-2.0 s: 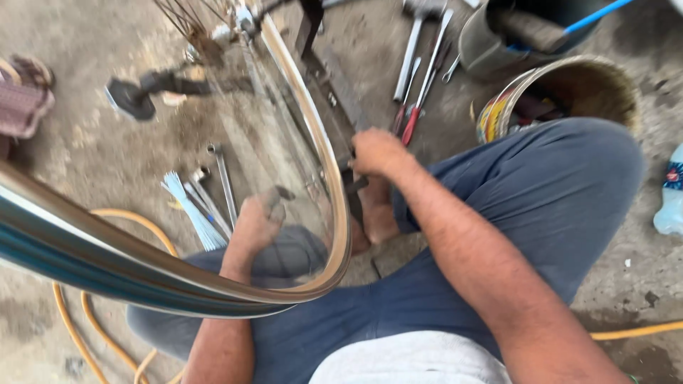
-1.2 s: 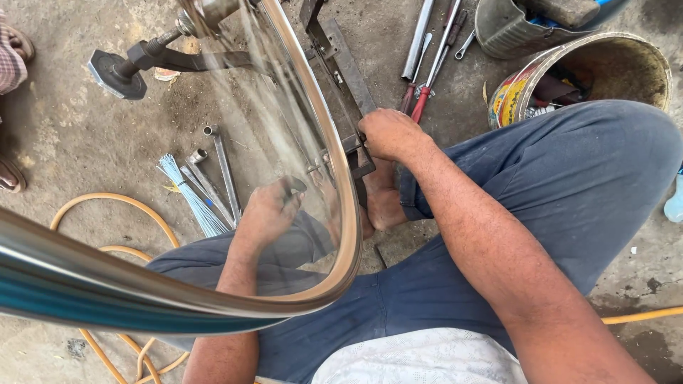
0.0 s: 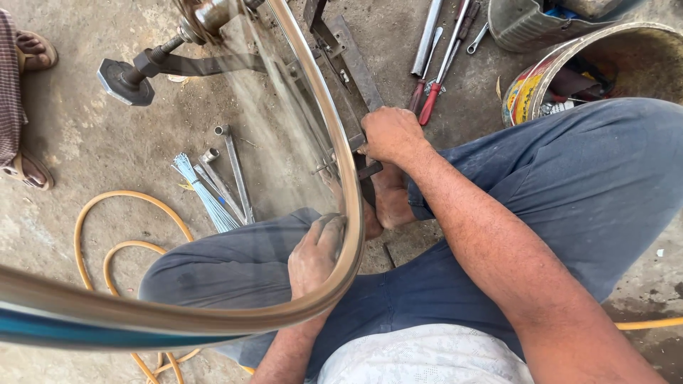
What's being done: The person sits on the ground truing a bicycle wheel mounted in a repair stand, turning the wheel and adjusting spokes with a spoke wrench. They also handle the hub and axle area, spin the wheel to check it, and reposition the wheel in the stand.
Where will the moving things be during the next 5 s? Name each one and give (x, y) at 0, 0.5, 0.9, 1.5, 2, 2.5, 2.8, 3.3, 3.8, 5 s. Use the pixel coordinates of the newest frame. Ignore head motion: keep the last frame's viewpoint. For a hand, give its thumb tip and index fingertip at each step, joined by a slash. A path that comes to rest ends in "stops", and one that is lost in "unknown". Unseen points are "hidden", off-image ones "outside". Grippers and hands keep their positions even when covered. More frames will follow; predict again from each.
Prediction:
right hand: (368, 149)/(375, 135) (364, 152)/(375, 135) (367, 150)/(375, 135) (369, 151)/(375, 134) (379, 138)/(373, 134) stops

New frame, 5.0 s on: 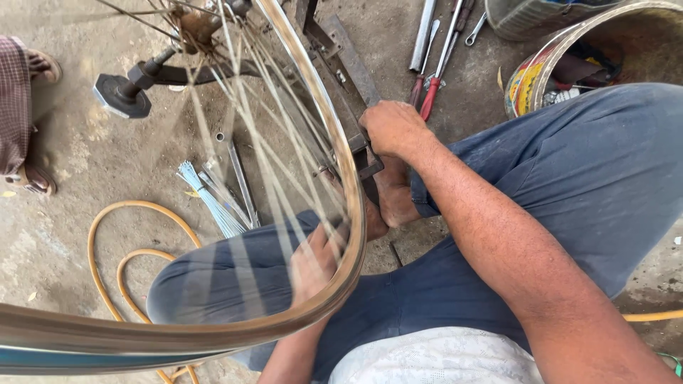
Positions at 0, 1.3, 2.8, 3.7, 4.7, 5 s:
bicycle wheel with blue rim: (208, 169) (209, 162) (210, 167) (207, 163) (203, 161) (198, 146)
left hand: (349, 247)/(348, 224) (346, 280)/(328, 279) (350, 275)/(327, 274) (348, 258)/(341, 244) (296, 276)/(289, 261) (255, 210)/(253, 195)
right hand: (381, 136)/(372, 132) (380, 137)/(369, 132) (379, 135)/(371, 131) (384, 140)/(373, 134) (381, 132)/(371, 124) (374, 153)/(356, 140)

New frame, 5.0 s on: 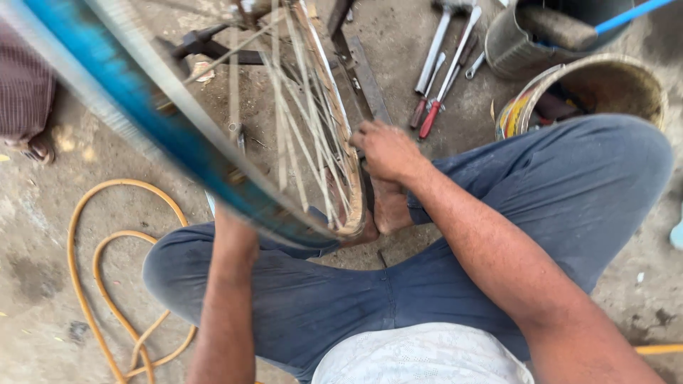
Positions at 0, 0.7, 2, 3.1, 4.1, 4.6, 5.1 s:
bicycle wheel with blue rim: (219, 117) outside (440, 38) (447, 70) (439, 90) (411, 63) (361, 28)
round metal spoke wrench: hidden (246, 157) (303, 153) (363, 159) (366, 166) (369, 188) (372, 191)
left hand: (260, 187)/(260, 173) (235, 149)/(248, 132) (296, 147)/(303, 139) (371, 164)/(370, 147) (369, 176)/(370, 161) (364, 194)/(378, 180) (369, 189)/(375, 182)
right hand: (374, 157)/(360, 143) (401, 181)/(380, 142) (405, 206)/(403, 179) (399, 197)/(397, 179) (386, 196)/(378, 178) (409, 217)/(395, 198) (395, 214)/(391, 199)

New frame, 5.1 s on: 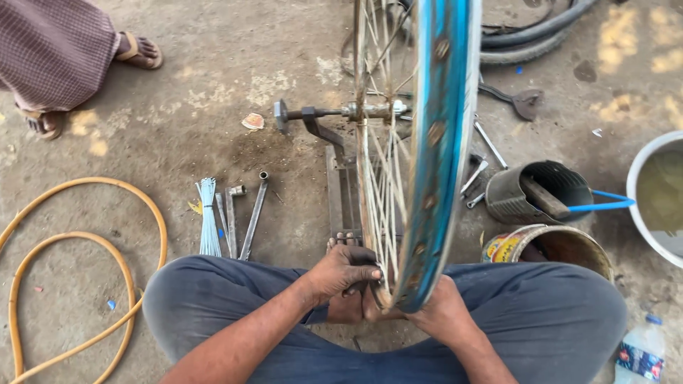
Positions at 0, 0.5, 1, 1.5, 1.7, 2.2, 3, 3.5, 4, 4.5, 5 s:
bicycle wheel with blue rim: (414, 144) (313, 185) (276, 186) (282, 179) (280, 180) (279, 178) (281, 181) (278, 182) (278, 185) (281, 184) (277, 189)
round metal spoke wrench: (378, 274) hidden hidden hidden hidden hidden (349, 232) (352, 231) stops
left hand: (377, 271)/(381, 266) (361, 237)/(354, 231) (368, 224)/(347, 226) (347, 235)/(336, 236) (351, 234)/(342, 230) (350, 235)/(343, 233) (351, 232)/(348, 224) (360, 241)/(348, 228) (361, 241)/(357, 226) stops
right hand: (396, 302)/(397, 286) (379, 307)/(380, 272) (376, 303)/(376, 268) (374, 297)/(375, 275) (374, 295)/(376, 276) (375, 291)/(375, 275) (365, 305)/(375, 281) (364, 305)/(373, 279) (365, 305)/(373, 281) (366, 307)/(375, 284) (376, 296)/(376, 288)

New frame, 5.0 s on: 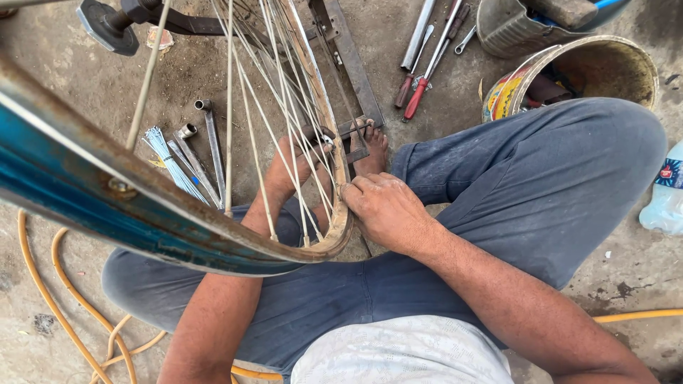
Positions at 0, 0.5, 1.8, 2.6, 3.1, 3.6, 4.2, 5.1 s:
bicycle wheel with blue rim: (194, 130) (200, 128) (198, 125) (202, 97) (202, 121) (203, 130) (199, 133) outside
round metal spoke wrench: (323, 138) (327, 138) (327, 140) (311, 165) (314, 149) (322, 140) (321, 137) hidden
left hand: (331, 147)/(325, 135) (336, 133)/(314, 130) (327, 148)/(328, 137) (323, 170)/(321, 150) (327, 163)/(330, 153) (333, 138)/(306, 149) (329, 134)/(313, 146) (312, 194)/(337, 185)
right hand: (355, 207)/(353, 199) (352, 202)/(350, 190) (347, 206)/(342, 159) (338, 176)/(330, 156) (337, 173)/(329, 147) (354, 202)/(359, 180) (351, 206)/(357, 185) (314, 245)/(354, 236)

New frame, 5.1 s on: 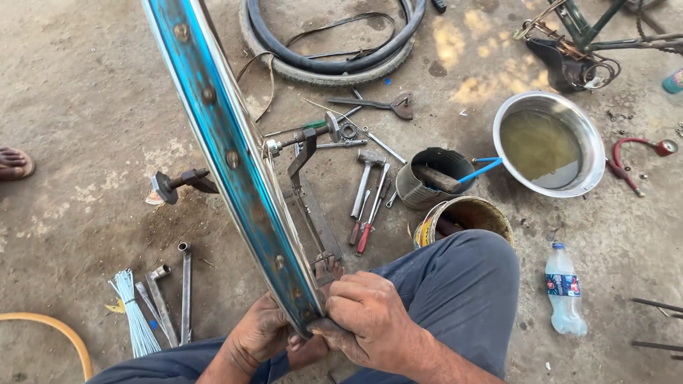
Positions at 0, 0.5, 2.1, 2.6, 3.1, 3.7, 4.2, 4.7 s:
bicycle wheel with blue rim: (248, 155) (235, 201) hidden (343, 156) (386, 153) (407, 183) (407, 188) (411, 189)
round metal spoke wrench: hidden hidden (248, 256) (258, 246) hidden hidden hidden hidden
left hand: (293, 308)/(314, 301) (295, 274)/(290, 268) (268, 252)/(260, 260) (275, 240)/(271, 251) (286, 256)/(279, 244) (299, 280)/(303, 276) stops
right hand: (309, 333)/(340, 323) (336, 329)/(336, 317) unknown

